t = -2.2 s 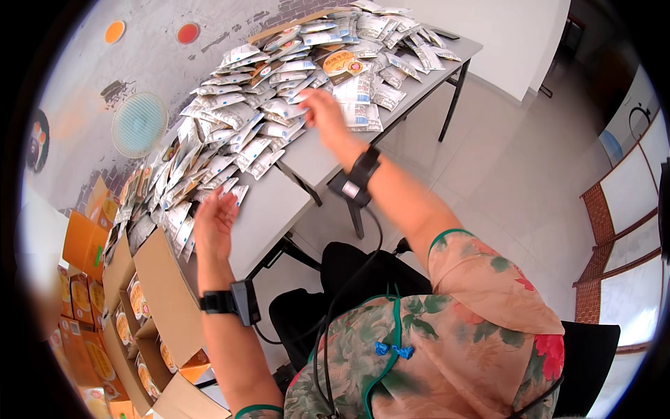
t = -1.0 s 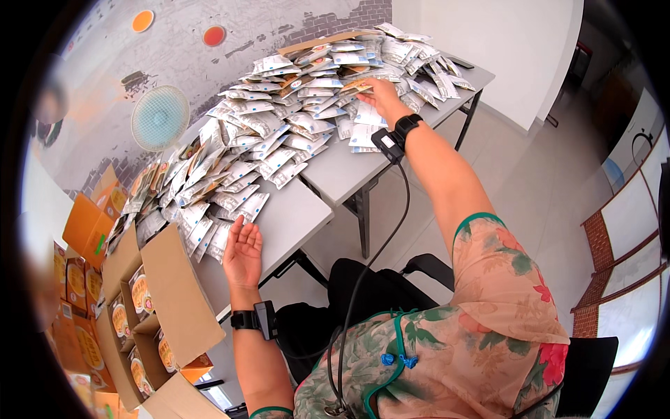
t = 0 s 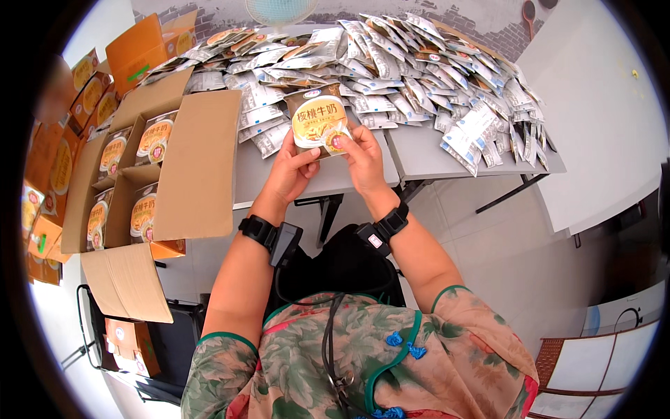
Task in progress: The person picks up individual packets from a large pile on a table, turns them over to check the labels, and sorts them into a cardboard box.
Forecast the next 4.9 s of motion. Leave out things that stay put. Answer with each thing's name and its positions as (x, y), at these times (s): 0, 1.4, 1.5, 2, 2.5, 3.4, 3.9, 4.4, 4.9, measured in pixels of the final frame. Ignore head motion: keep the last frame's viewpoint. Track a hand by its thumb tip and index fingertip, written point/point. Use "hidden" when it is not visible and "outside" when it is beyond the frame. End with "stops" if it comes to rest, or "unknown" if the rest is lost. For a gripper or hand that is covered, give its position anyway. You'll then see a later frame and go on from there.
brown and yellow walnut milk pouch with white back: (319, 122) (324, 124) (324, 124) (323, 125) (322, 125) (311, 119) (344, 128) (342, 135) (329, 133)
left hand: (318, 150)/(311, 124) (319, 152)/(314, 125) (321, 152)/(316, 126) (318, 154)/(314, 126) (289, 136)/(311, 128) (307, 142)/(307, 119) (334, 160)/(327, 127) (314, 142)/(318, 132) (287, 130)/(306, 123)
right hand: (346, 136)/(348, 141) (360, 135)/(343, 128) (361, 135)/(344, 128) (354, 135)/(342, 127) (353, 136)/(342, 127) (316, 156)/(326, 121) (357, 135)/(347, 124) (382, 128)/(358, 118) (373, 126)/(353, 122)

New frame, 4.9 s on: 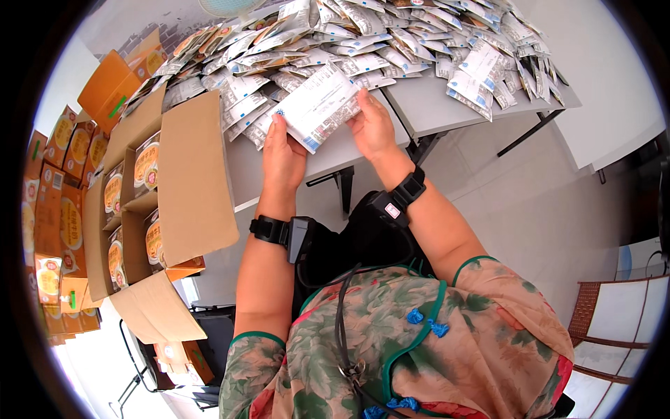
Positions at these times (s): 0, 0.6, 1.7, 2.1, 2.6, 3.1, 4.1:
brown and yellow walnut milk pouch with white back: (318, 107) (318, 107) (330, 110) (333, 105) stops
left hand: (275, 115)/(294, 102) (281, 115)/(300, 106) (288, 116)/(305, 115) (297, 116)/(309, 115) stops
right hand: (366, 88)/(344, 89) (358, 92)/(339, 97) (370, 85)/(352, 81) (375, 84)/(356, 81) stops

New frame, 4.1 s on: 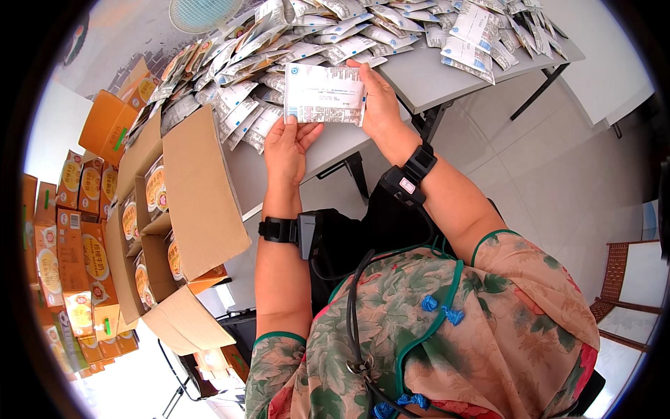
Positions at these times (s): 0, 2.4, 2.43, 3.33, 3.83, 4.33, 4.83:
brown and yellow walnut milk pouch with white back: (325, 94) (153, 266) (155, 264) (179, 246) (172, 256) stops
left hand: (291, 116)/(303, 111) (140, 265)/(138, 247) (142, 264)/(139, 247) (168, 256)/(156, 239) (156, 221)/(150, 199) (349, 72)/(349, 63) (308, 114)/(311, 107)

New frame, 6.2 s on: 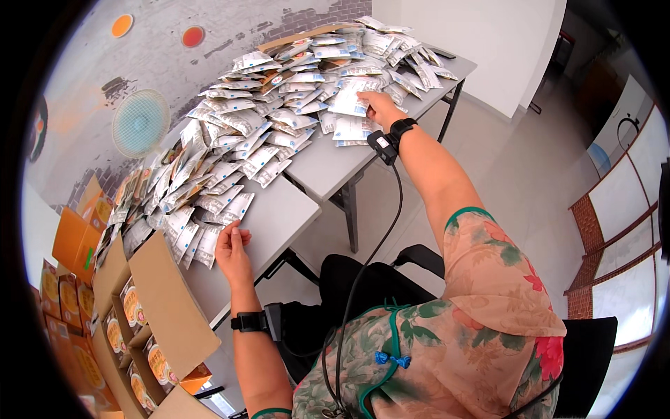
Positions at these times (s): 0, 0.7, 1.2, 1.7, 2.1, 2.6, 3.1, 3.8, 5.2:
brown and yellow walnut milk pouch with white back: (354, 96) (251, 179) (242, 193) (239, 194) (235, 200) (228, 204) (228, 205) (224, 206) (245, 202)
left hand: (235, 229)/(239, 222) (229, 225)/(238, 215) (232, 228)/(238, 223) (229, 229)/(234, 223) (234, 226)/(235, 219) (227, 229)/(224, 224) (226, 229)/(224, 224) (224, 230)/(222, 221) (218, 233)/(215, 220)
right hand: (358, 93)/(360, 96) (263, 186)/(259, 179) (254, 200)/(247, 195) (264, 184)/(246, 193) stops

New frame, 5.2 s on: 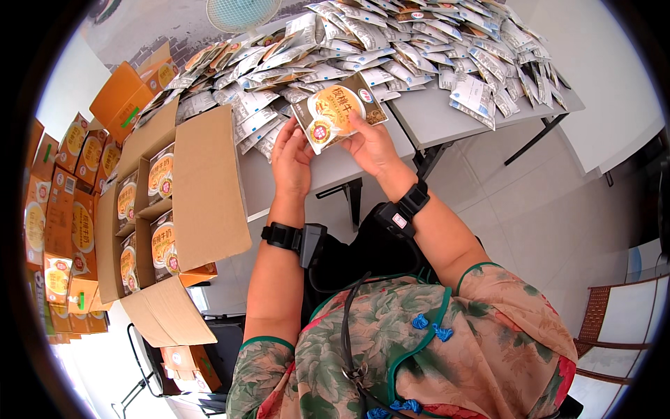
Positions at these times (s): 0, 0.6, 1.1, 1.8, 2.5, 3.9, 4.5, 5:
brown and yellow walnut milk pouch with white back: (338, 112) (335, 112) (317, 121) (319, 137) (339, 100) (323, 118) (327, 117) (336, 101)
left hand: (296, 130)/(296, 117) (323, 133)/(323, 122) (292, 129)/(291, 120) (277, 130)/(282, 129) (323, 134)/(324, 122) (273, 130)/(282, 141) (284, 123)/(296, 119) (311, 130)/(322, 131)
right hand: (354, 111)/(344, 105) (349, 121)/(341, 107) (360, 113)/(339, 113) (338, 122)/(324, 127) (363, 107)/(347, 106) (354, 116)/(338, 121) (359, 110)/(338, 121) (368, 106)/(343, 111)

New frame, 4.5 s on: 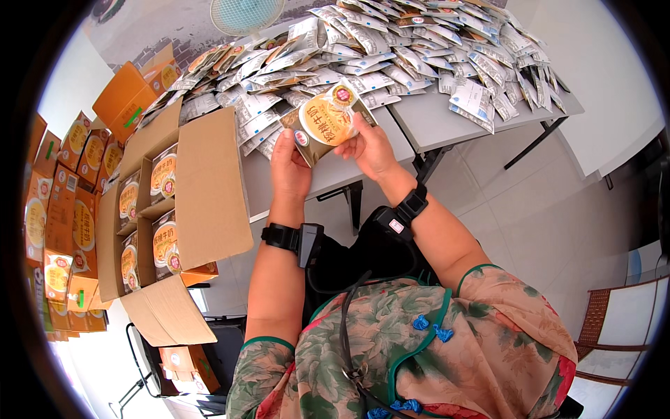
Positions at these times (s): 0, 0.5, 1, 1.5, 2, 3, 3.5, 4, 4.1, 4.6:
brown and yellow walnut milk pouch with white back: (329, 120) (338, 105) (323, 119) (321, 131) (325, 118) (323, 127) (275, 168) (108, 238) (106, 235) (131, 184)
left hand: (286, 126)/(298, 122) (312, 132)/(323, 134) (278, 134)/(291, 141) (270, 134)/(283, 148) (310, 133)/(319, 126) (321, 135)/(310, 115) (263, 176)/(262, 154) (94, 255)/(100, 232) (93, 245)/(100, 229) (123, 186)/(126, 180)
right hand: (360, 114)/(340, 124) (369, 109)/(344, 114) (359, 116)/(336, 126) (349, 122)/(331, 133) (355, 118)/(338, 126) (351, 124)/(335, 121) (367, 108)/(338, 109) (365, 109)/(339, 110) stops

